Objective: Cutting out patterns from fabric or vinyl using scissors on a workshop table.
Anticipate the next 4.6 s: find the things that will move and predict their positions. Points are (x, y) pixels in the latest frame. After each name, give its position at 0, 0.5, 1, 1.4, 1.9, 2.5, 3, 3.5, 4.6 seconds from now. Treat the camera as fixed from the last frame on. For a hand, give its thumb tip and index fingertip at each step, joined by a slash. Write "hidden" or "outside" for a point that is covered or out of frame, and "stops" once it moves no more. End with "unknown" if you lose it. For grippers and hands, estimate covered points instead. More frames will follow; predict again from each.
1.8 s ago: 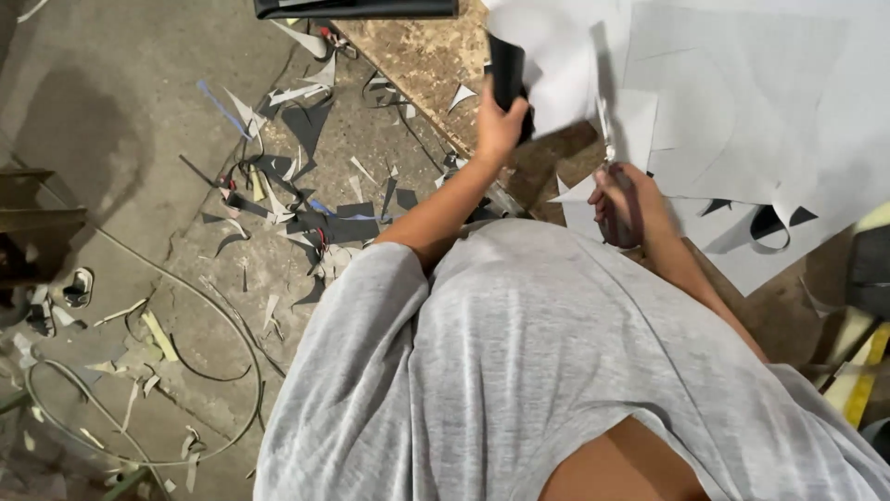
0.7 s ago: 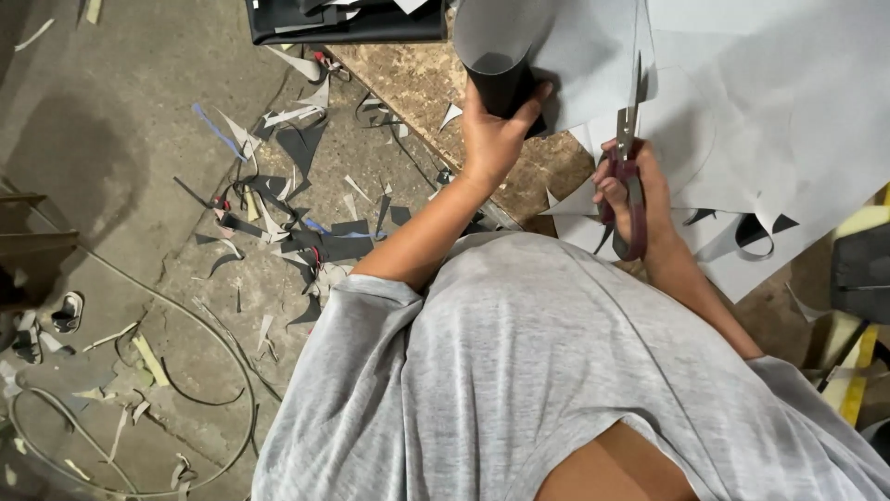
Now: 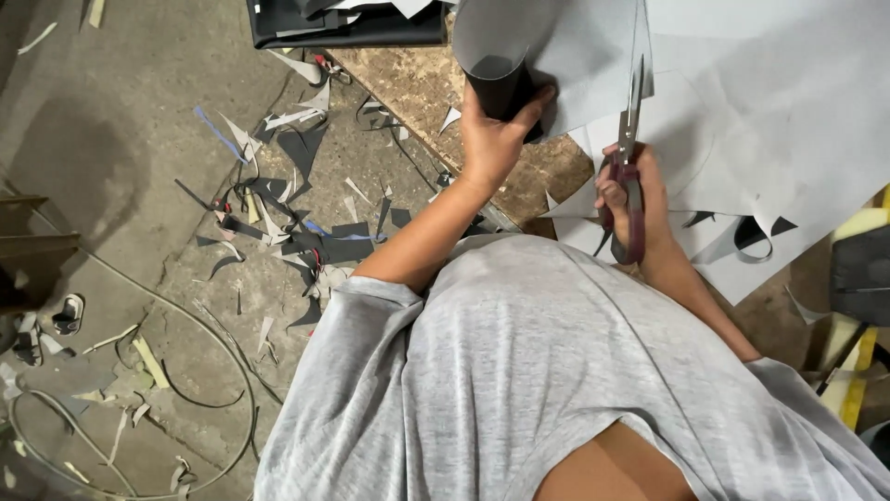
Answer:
maroon-handled scissors: (626, 164) (628, 169) (625, 173) (634, 166) (646, 160) (655, 162) (654, 170) (651, 170) (621, 173)
black and grey vinyl piece: (553, 61) (556, 64) (554, 65) (573, 70) (592, 79) (571, 80) (576, 85) (574, 99) (581, 92)
left hand: (548, 104)/(504, 66) (549, 104)/(508, 69) (548, 107)/(509, 71) (556, 121)/(519, 83) (569, 136)/(532, 80) (535, 127)/(510, 57) (527, 140)/(514, 55) (525, 150)/(526, 63) (561, 108)/(580, 89)
right hand: (607, 182)/(608, 156) (606, 186)/(611, 160) (607, 186)/(605, 169) (615, 178)/(612, 163) (633, 159)/(632, 155) (634, 178)/(635, 147) (625, 185)/(635, 156) (624, 189)/(633, 162) (593, 192)/(605, 167)

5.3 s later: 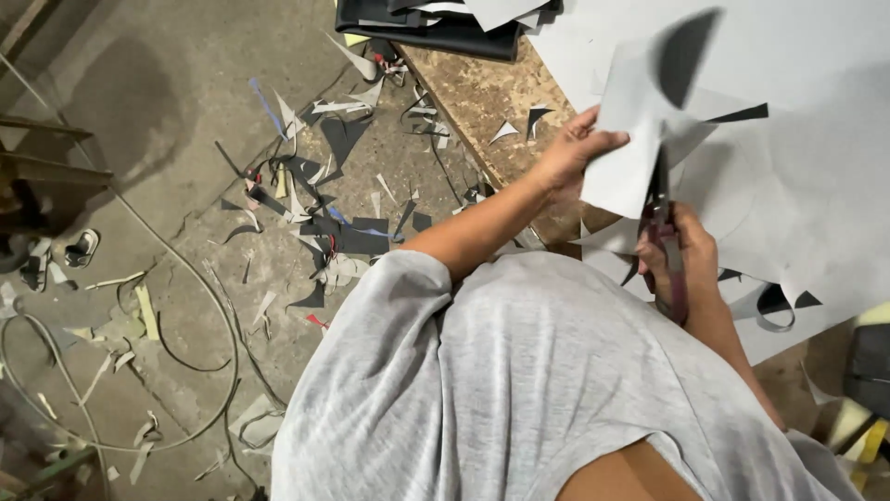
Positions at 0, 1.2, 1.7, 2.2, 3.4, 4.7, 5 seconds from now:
maroon-handled scissors: (663, 228) (692, 223) (691, 223) (697, 222) (712, 238) (706, 277) (719, 275)
black and grey vinyl piece: (645, 114) (701, 112) (691, 116) (679, 129) (523, 31) outside outside
large grey vinyl sheet: (786, 167) (786, 167) (786, 167) (786, 167) (786, 167) (786, 167) (828, 156)
left hand: (631, 144)/(625, 108) (649, 158)/(633, 96) (643, 156)/(626, 79) (629, 170)/(632, 84) (474, 9)/outside (663, 238)/(644, 246) (690, 173)/(671, 208)
right hand: (632, 241)/(647, 219) (675, 232)/(676, 201) (675, 232)/(674, 219) (680, 231)/(677, 213) (688, 229)/(703, 235) (734, 257)/(678, 263) (758, 271)/(690, 260)

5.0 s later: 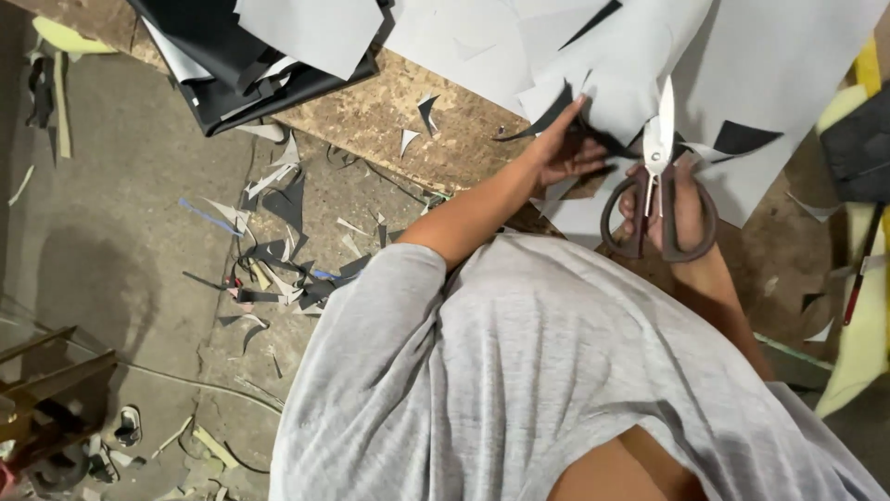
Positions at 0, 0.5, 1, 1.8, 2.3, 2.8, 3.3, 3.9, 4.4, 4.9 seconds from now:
maroon-handled scissors: (658, 175) (658, 133) (554, 178) (555, 164) (543, 157) (536, 148) (537, 145) (506, 165) (503, 151) (505, 159)
large grey vinyl sheet: (661, 58) (665, 70) (598, 83) (600, 86) (580, 91) (574, 100) (567, 99) (562, 100) (571, 99) (571, 99)
left hand: (583, 94)/(590, 126) (544, 2)/outside (492, 144)/(471, 137) (495, 165)/(477, 153) (485, 178)/(473, 166) (479, 195)/(466, 180) (467, 205)/(457, 190) (488, 162)/(457, 111) (481, 145)/(472, 138) (475, 154)/(476, 148)
right hand: (688, 156)/(627, 173) (680, 121)/(624, 127) (539, 158)/(534, 185) (542, 137)/(536, 169) (526, 137)/(530, 164) (517, 131)/(529, 151) (512, 133)/(526, 156) (488, 153)/(495, 177) (482, 139)/(495, 162) (485, 143)/(496, 167)

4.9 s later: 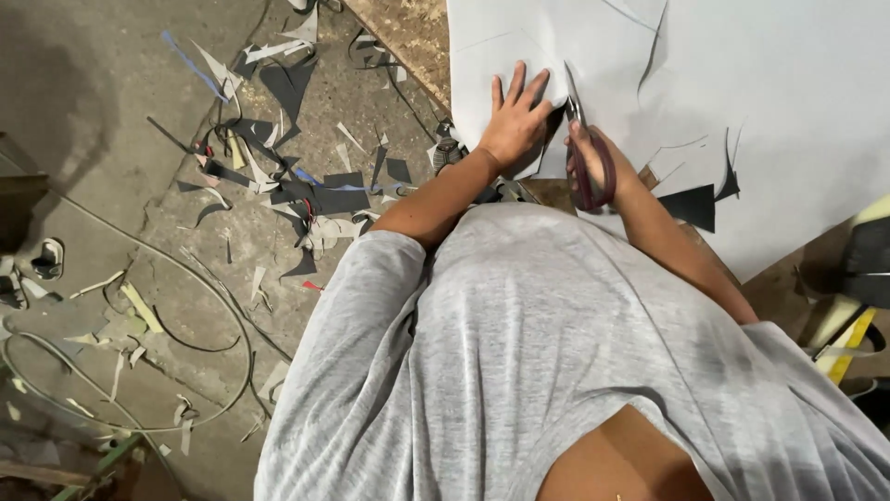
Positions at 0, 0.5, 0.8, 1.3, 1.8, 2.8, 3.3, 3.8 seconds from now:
maroon-handled scissors: (583, 141) (589, 154) (588, 140) (587, 122) (581, 112) (571, 74) (627, 60) (583, 146)
black and grey vinyl piece: hidden hidden hidden hidden hidden (505, 85) (472, 72) (482, 35)
large grey vinyl sheet: (688, 104) (688, 104) (696, 106) (695, 100) (693, 95) (724, 121) stops
left hand: (541, 118)/(544, 113) (544, 131)/(548, 120) (543, 139)/(543, 133) (548, 144)/(548, 136) (553, 143)/(548, 139) (541, 150)/(535, 145) (484, 112)/(499, 95) (513, 66)/(524, 82)
right hand: (575, 116)/(565, 144) (575, 138)/(578, 167) (570, 129)/(578, 151) (566, 121)/(578, 139) (559, 104)/(571, 121) (543, 53)/(560, 78) (602, 54)/(609, 65) (562, 141)/(577, 169)

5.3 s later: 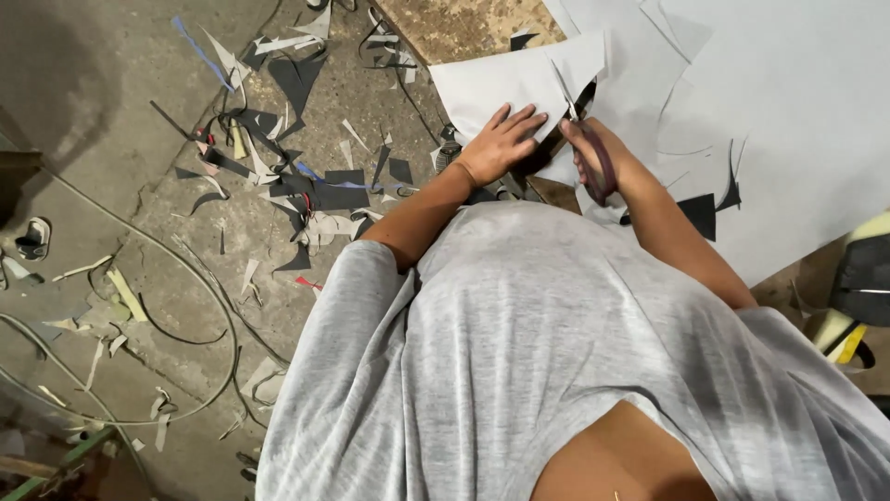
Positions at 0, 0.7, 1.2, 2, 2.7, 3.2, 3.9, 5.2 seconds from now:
maroon-handled scissors: (581, 132) (580, 116) (589, 86) (686, 96) (581, 148) (630, 139) (649, 135) (688, 123)
black and grey vinyl piece: (512, 95) (505, 96) (508, 102) (518, 59) (525, 50) outside (595, 15) (631, 39)
left hand: (536, 145)/(536, 143) (537, 147)/(535, 150) (547, 148)/(545, 141) (466, 89)/(461, 59) (497, 75)/(491, 45) (543, 43)/outside (564, 68)/(513, 2) (581, 114)/(553, 16)
right hand: (560, 119)/(568, 142) (555, 104)/(567, 124) (560, 98)/(576, 88) (693, 69)/(676, 74) (562, 149)/(568, 161) (609, 149)/(609, 120) (626, 150)/(632, 119) (669, 124)/(673, 118)

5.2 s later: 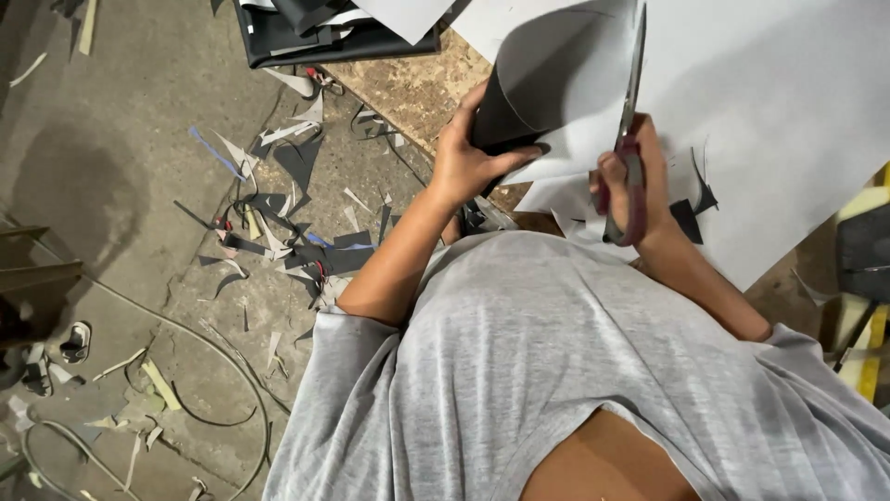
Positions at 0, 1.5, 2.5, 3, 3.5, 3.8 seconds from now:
maroon-handled scissors: (624, 146) (631, 173) (613, 159) (601, 164) (606, 162) (611, 164)
black and grey vinyl piece: (559, 86) (529, 133) (518, 70) (499, 56) (503, 56) (524, 66)
left hand: (533, 154)/(489, 80) (486, 181)/(492, 86) (540, 108)/(509, 71) (535, 114)/(494, 82) (542, 115)/(514, 89) (545, 122)/(528, 87)
right hand: (605, 150)/(613, 144) (604, 194)/(613, 163) (595, 181)/(594, 148) (584, 193)/(578, 154) (594, 189)/(580, 158) (594, 183)/(588, 158)

